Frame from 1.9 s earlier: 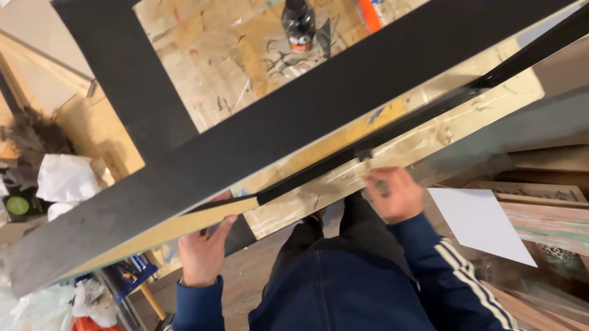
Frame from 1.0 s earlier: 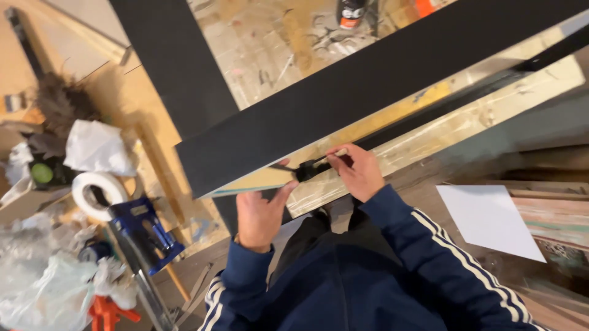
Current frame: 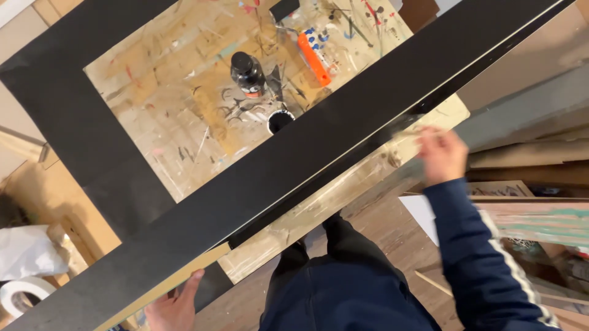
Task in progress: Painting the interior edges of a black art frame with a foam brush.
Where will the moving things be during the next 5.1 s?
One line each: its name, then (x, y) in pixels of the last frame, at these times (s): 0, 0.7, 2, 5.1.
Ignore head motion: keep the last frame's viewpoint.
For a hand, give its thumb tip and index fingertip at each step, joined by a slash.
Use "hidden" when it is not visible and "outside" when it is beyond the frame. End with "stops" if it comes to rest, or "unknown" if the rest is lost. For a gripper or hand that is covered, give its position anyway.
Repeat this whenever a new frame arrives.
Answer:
foam brush with wooden handle: (410, 131) (428, 126) (366, 184) (295, 133)
right hand: (421, 135)/(418, 132) (439, 138)/(445, 141) (382, 202)/(378, 188) (294, 133)/(294, 125)

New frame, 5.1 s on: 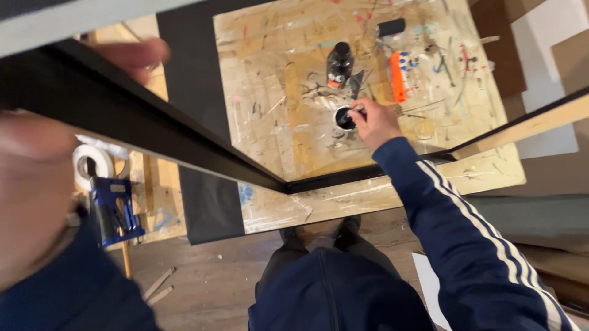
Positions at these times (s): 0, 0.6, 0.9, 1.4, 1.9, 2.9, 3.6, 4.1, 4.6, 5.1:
black wooden art frame: hidden (335, 159) (328, 154) (326, 156) (328, 157) (328, 157) (342, 164) (372, 166) (382, 168) (382, 164)
foam brush with wooden handle: (352, 114) (329, 199) (304, 199) (297, 198) (298, 197) (325, 197) (404, 175) (411, 194) (462, 177) (453, 173)
right hand: (351, 114)/(354, 108) (332, 208)/(338, 205) (303, 211)/(308, 210) (296, 209)/(300, 207) (295, 208)/(299, 206) (333, 201)/(336, 199) (422, 171)/(428, 179) (434, 199)/(435, 202) (461, 201)/(461, 188) (439, 193)/(436, 178)

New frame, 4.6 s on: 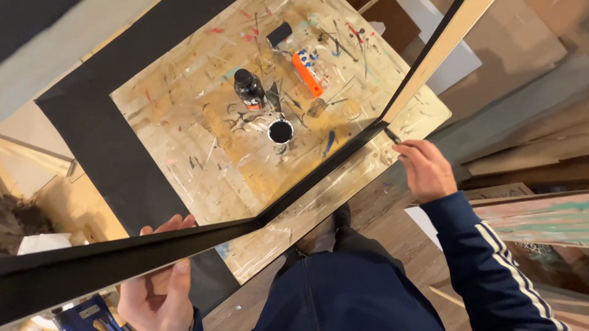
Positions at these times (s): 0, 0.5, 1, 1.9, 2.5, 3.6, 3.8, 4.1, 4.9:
foam brush with wooden handle: (393, 137) (385, 136) (379, 133) (380, 151) (337, 179) (399, 135) (369, 159) (401, 137) (344, 175)
right hand: (403, 157)/(397, 147) (385, 158)/(375, 147) (377, 159)/(363, 143) (386, 172)/(380, 163) (347, 203)/(335, 192) (421, 129)/(420, 137) (392, 146)/(391, 154) (422, 132)/(419, 139) (366, 164)/(366, 170)

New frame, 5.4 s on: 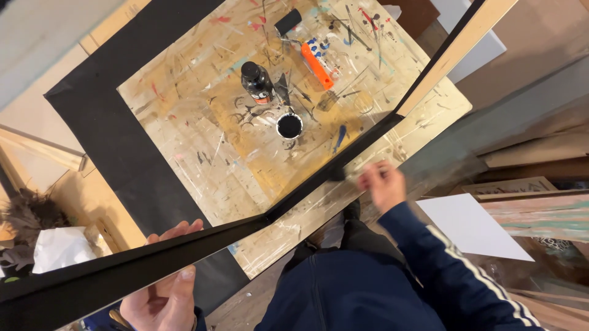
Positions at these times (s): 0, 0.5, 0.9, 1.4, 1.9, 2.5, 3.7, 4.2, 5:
black wooden art frame: (331, 167) (329, 170) (331, 172) (329, 172) (317, 179) (318, 181) (336, 171) (315, 183) (426, 156)
foam brush with wooden handle: (351, 175) (406, 140) (349, 186) (336, 193) (312, 191) (365, 145) (306, 204) (420, 176) (490, 179)
left hand: (189, 266)/(156, 237) (189, 268)/(156, 237) (192, 268)/(159, 239) (191, 268)/(157, 237) (202, 254)/(178, 227) (199, 261)/(176, 234) (214, 256)/(180, 224) (182, 234)/(153, 198) (264, 199)/(276, 93)
right hand: (369, 166)/(368, 172) (412, 143)/(416, 146) (352, 196)/(354, 194) (344, 199)/(341, 194) (323, 186)/(321, 175) (375, 143)/(377, 137) (318, 221)/(304, 214) (430, 194)/(430, 183) (502, 187)/(509, 175)

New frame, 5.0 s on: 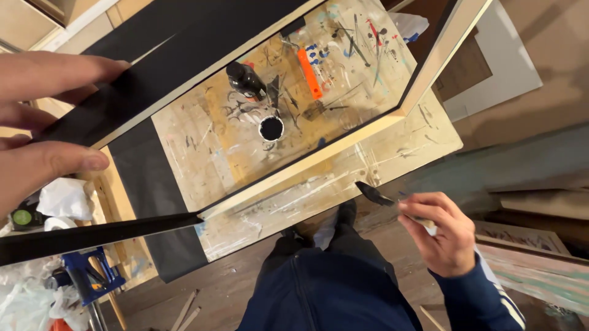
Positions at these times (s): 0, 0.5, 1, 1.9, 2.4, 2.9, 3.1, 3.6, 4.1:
black wooden art frame: (302, 163) (245, 161) (136, 189) (32, 163) (135, 157) (178, 151) (172, 149) (170, 141) (226, 141)
foam brush with wooden handle: (391, 203) (307, 161) (269, 125) (252, 153) (244, 167) (296, 145) (298, 145) (211, 193) (353, 131)
left hand: (94, 164)/(123, 70) (129, 149)/(138, 77) (51, 182)/(50, 122) outside (32, 218)/(23, 204) (27, 208)/(14, 195) (17, 201)/(5, 186) outside outside
right hand: (403, 214)/(406, 203) (317, 167)/(314, 155) (273, 121)/(274, 113) (260, 111)/(261, 104) (250, 171)/(255, 164) (298, 147)/(306, 144) (300, 150)/(307, 147) (214, 202)/(216, 196) (353, 137)/(358, 137)

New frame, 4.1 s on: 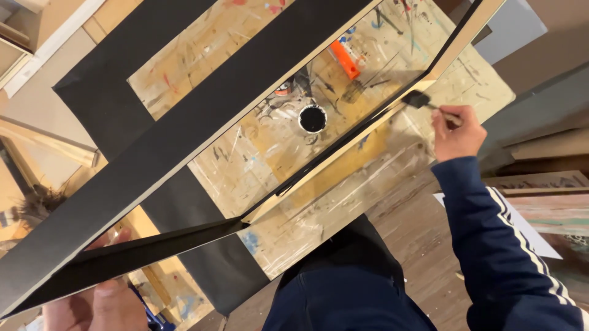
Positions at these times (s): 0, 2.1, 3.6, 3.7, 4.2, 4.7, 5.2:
black wooden art frame: (339, 147) (325, 152) (267, 205) (263, 207) (245, 202) (240, 197) (249, 193)
foam brush with wooden handle: (432, 107) (427, 98) (274, 230) (275, 229) (249, 218) (257, 212) (262, 239)
left hand: (102, 273)/(85, 247) outside/(5, 229) (124, 276)/(97, 247) (124, 276)/(97, 247) (124, 273)/(102, 247) (129, 273)/(106, 246) (144, 268)/(125, 247)
right hand: (434, 114)/(439, 112) (428, 104)/(439, 102) (281, 237)/(283, 230) (287, 232)/(286, 224) (252, 219)/(253, 212) (261, 209)/(261, 203) (261, 249)/(266, 246)

